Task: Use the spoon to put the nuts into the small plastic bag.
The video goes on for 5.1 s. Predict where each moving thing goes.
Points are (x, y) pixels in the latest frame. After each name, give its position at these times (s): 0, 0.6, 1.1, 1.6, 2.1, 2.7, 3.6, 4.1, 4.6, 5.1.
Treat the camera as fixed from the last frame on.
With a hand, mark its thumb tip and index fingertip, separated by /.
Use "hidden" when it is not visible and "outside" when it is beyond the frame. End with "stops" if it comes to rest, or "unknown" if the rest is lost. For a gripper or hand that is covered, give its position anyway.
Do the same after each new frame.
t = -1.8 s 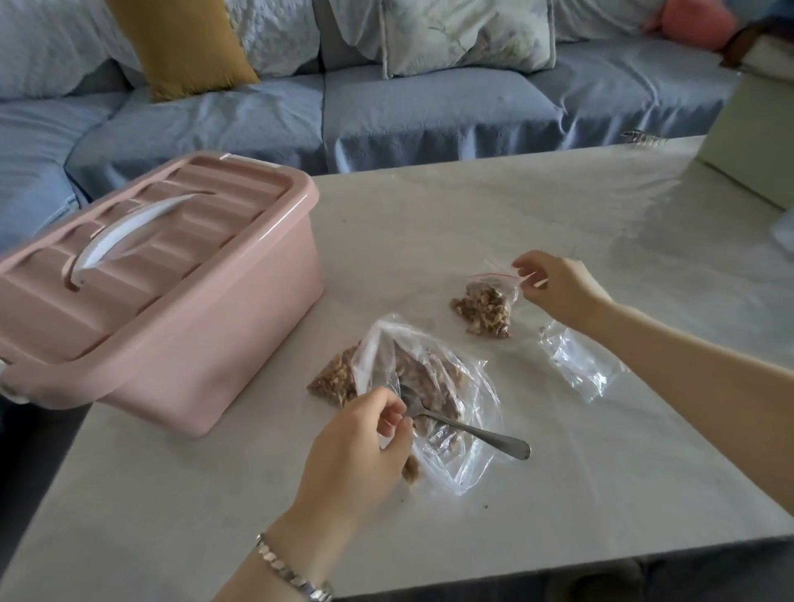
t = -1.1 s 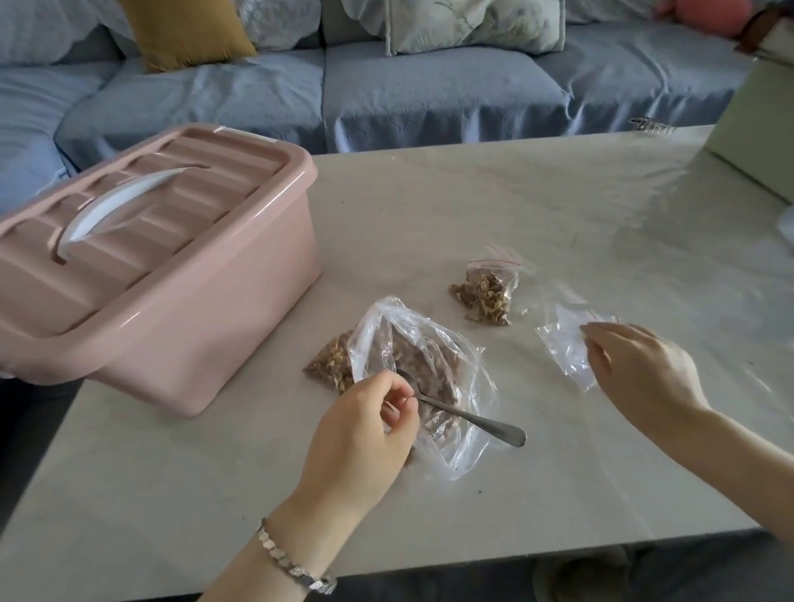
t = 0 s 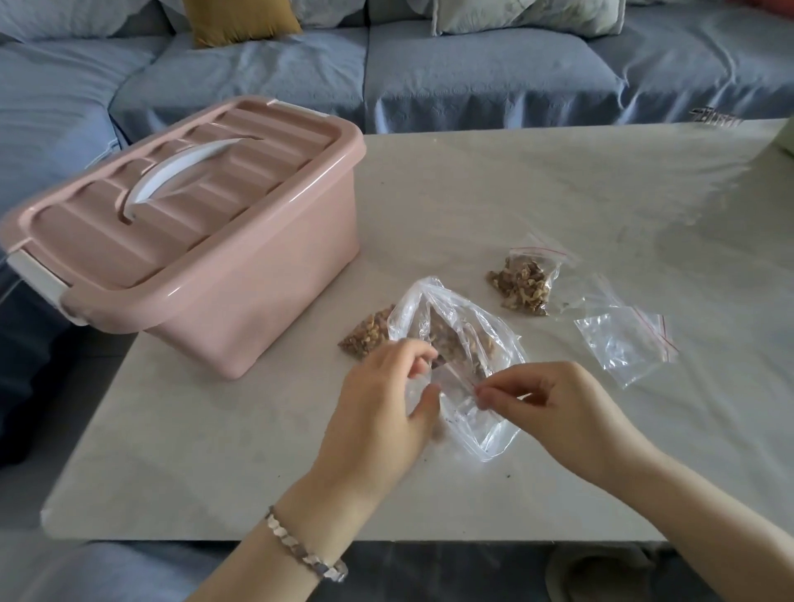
metal spoon: (470, 387) (470, 387) (470, 387) (470, 387) (470, 387) (470, 387) (470, 387) (480, 391) (487, 394) (492, 396)
small clear zip bag: (449, 387) (464, 422) (465, 413) (459, 423) (465, 427) (465, 426) (460, 425) (458, 412) (446, 404) (343, 346)
left hand: (436, 380)/(442, 361) (467, 394)/(472, 440) (465, 398)/(477, 445) (462, 404)/(467, 452) (468, 417)/(482, 460) (467, 410)/(478, 454) (455, 421)/(427, 470) (507, 447)/(464, 333) (480, 406)/(446, 398) (352, 349)/(346, 345)
right hand: (473, 392)/(469, 399) (441, 423)/(461, 442) (459, 436)/(466, 446) (451, 437)/(451, 453) (458, 432)/(457, 455) (461, 423)/(467, 454) (480, 411)/(445, 400) (447, 416)/(442, 399) (469, 398)/(464, 400) (520, 413)/(525, 419)

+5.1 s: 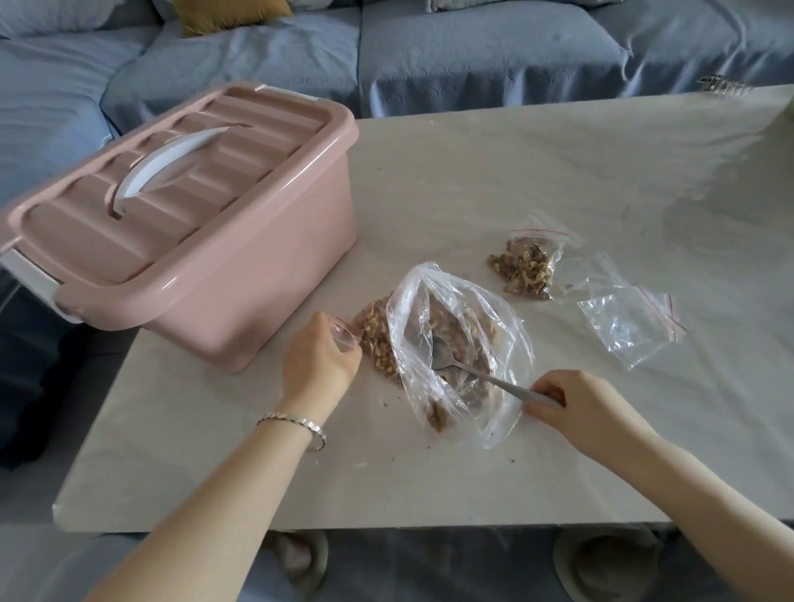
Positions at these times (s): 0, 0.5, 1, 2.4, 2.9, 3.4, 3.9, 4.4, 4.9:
metal spoon: (494, 381) (522, 342) (522, 343) (566, 315) (510, 317) (525, 338) (513, 396) (545, 352) (533, 330)
small clear zip bag: (342, 335) (360, 311) (368, 330) (436, 340) (442, 352) (373, 371) (414, 382) (414, 316) (429, 360)
large clear plastic bag of nuts: (447, 348) (464, 348) (463, 352) (453, 367) stops
left hand: (352, 338)/(345, 334) (391, 317)/(374, 310) (391, 319)/(372, 318) (480, 352)/(446, 320) (475, 360)/(438, 334) (408, 365)/(380, 362) (439, 379)/(417, 373) (447, 318)/(425, 304) (454, 369)/(432, 349)
right hand: (522, 397)/(528, 403) (579, 309)/(558, 311) (561, 320)/(540, 324) (660, 289)/(625, 305) (551, 260)/(529, 301) (607, 311)/(559, 318) (565, 378)/(534, 392) (627, 329)/(591, 346) (613, 277)/(581, 308)

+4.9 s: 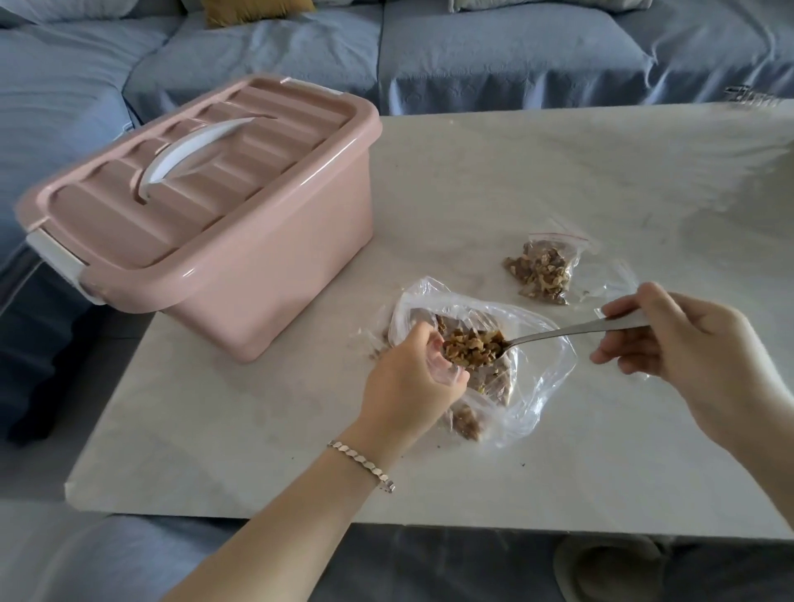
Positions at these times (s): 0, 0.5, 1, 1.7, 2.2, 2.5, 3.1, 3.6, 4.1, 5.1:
metal spoon: (552, 334) (524, 320) (528, 318) (510, 387) (554, 354) (576, 317) (537, 338) (535, 333) (499, 362) (518, 386)
small clear zip bag: (443, 360) (445, 361) (431, 365) (418, 382) (409, 342) (451, 358) (451, 374) (401, 376) (407, 377) (409, 397)
left hand: (468, 369)/(447, 349) (472, 360)/(440, 343) (456, 361)/(426, 346) (443, 384)/(419, 366) (434, 334)/(404, 320) (466, 355)/(447, 340) (483, 369)/(447, 347) (421, 368)/(399, 361) (431, 378)/(406, 357) (439, 396)/(408, 378)
right hand: (637, 285)/(603, 314) (592, 268)/(557, 303) (634, 260)/(585, 297) (568, 372)/(540, 384) (650, 331)/(614, 349) (696, 265)/(655, 294) (609, 284)/(571, 322) (602, 309)/(567, 315) (552, 352)/(527, 359) (580, 370)/(553, 384)

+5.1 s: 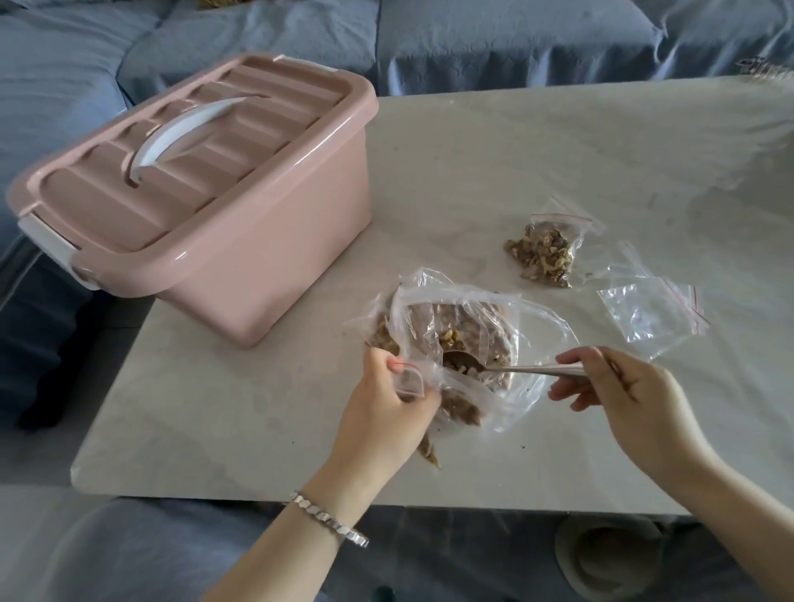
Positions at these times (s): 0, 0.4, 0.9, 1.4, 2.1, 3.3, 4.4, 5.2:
metal spoon: (519, 369) (535, 381) (579, 319) (549, 307) (581, 314) (558, 375) stops
small clear zip bag: (408, 381) (407, 373) (443, 332) (463, 352) (412, 340) (504, 322) (513, 250) (525, 253)
left hand: (438, 379)/(407, 362) (432, 372)/(410, 354) (462, 331)/(441, 314) (501, 356)/(456, 332) (454, 336)/(418, 319) (529, 350)/(492, 277) (435, 323)/(430, 302) (414, 338)/(415, 316)
right hand: (581, 352)/(553, 366) (605, 355)/(573, 373) (691, 287)/(653, 310) (629, 232)/(589, 279) (690, 280)/(640, 311) (530, 321)/(529, 330) (534, 231)/(532, 241) (653, 313)/(664, 310)

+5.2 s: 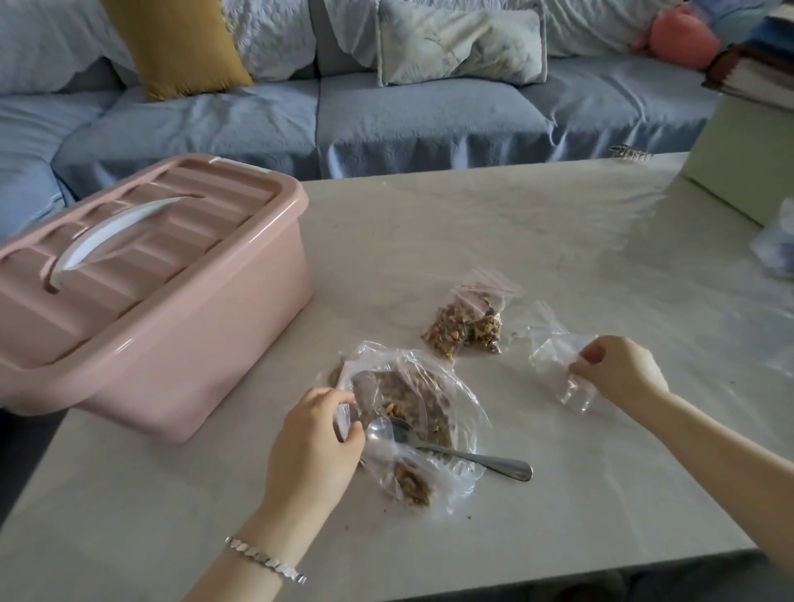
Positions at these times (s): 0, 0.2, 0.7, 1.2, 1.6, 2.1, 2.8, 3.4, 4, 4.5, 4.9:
small clear zip bag: (571, 370) (553, 346) (446, 410) (421, 410) (409, 444) (396, 448) (407, 453) (404, 454) (412, 460) stops
small clear zip bag: (576, 377) (560, 351) (459, 418) (517, 396) (543, 439) stops
left hand: (354, 416)/(354, 393) (361, 406)/(358, 394) (437, 418)/(424, 395) (395, 405)/(408, 409) (382, 426)/(396, 438) (371, 431)/(368, 416) (408, 428)/(421, 463) (411, 433)/(425, 469) (415, 441)/(426, 474) (410, 446)/(422, 484) (411, 438)/(422, 479)
right hand: (572, 366)/(580, 362) (560, 342)/(567, 342) (456, 418)/(459, 411) (499, 405)/(505, 373) (496, 378)/(499, 353) (404, 443)/(396, 428) (393, 463)/(402, 446) (400, 464)/(394, 449) (406, 468)/(394, 457) (406, 465)/(400, 456) (398, 465)/(418, 461)

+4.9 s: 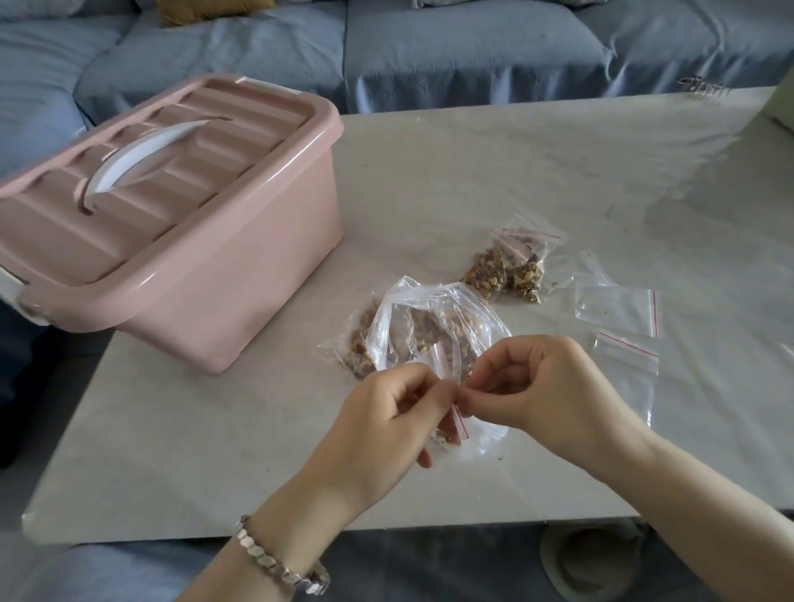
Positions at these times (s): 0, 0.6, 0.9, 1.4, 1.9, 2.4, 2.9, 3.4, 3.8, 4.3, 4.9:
metal spoon: hidden hidden hidden hidden hidden (488, 397) (489, 391) (486, 362) (475, 352) (491, 371) (485, 377)
small clear zip bag: (452, 400) (460, 402) (450, 396) (445, 405) (439, 423) (381, 405) (381, 398) (400, 392) (356, 382) (357, 364) (370, 347)
large clear plastic bag of nuts: (424, 339) (424, 339) (424, 339) (424, 339) (424, 339) (424, 339) (424, 339) (424, 339) (424, 339) (424, 339) (437, 352)
left hand: (453, 376)/(464, 416) (455, 390)/(463, 432) (432, 397)/(440, 447) (501, 433)/(464, 365) (472, 440)/(449, 368) (421, 407)/(385, 410) (421, 397)/(392, 397) (443, 390)/(409, 369) (394, 371)/(377, 379) (395, 353)/(379, 359) (408, 337)/(409, 338)
right hand: (440, 401)/(462, 397) (455, 431)/(485, 398) (482, 394)/(488, 394) (453, 393)/(417, 397) (424, 435)/(402, 399) (517, 401)/(520, 379) (530, 402)/(535, 407) (507, 353)/(500, 342) (521, 347)/(494, 347) (532, 387)/(506, 377) (512, 390)/(491, 384)

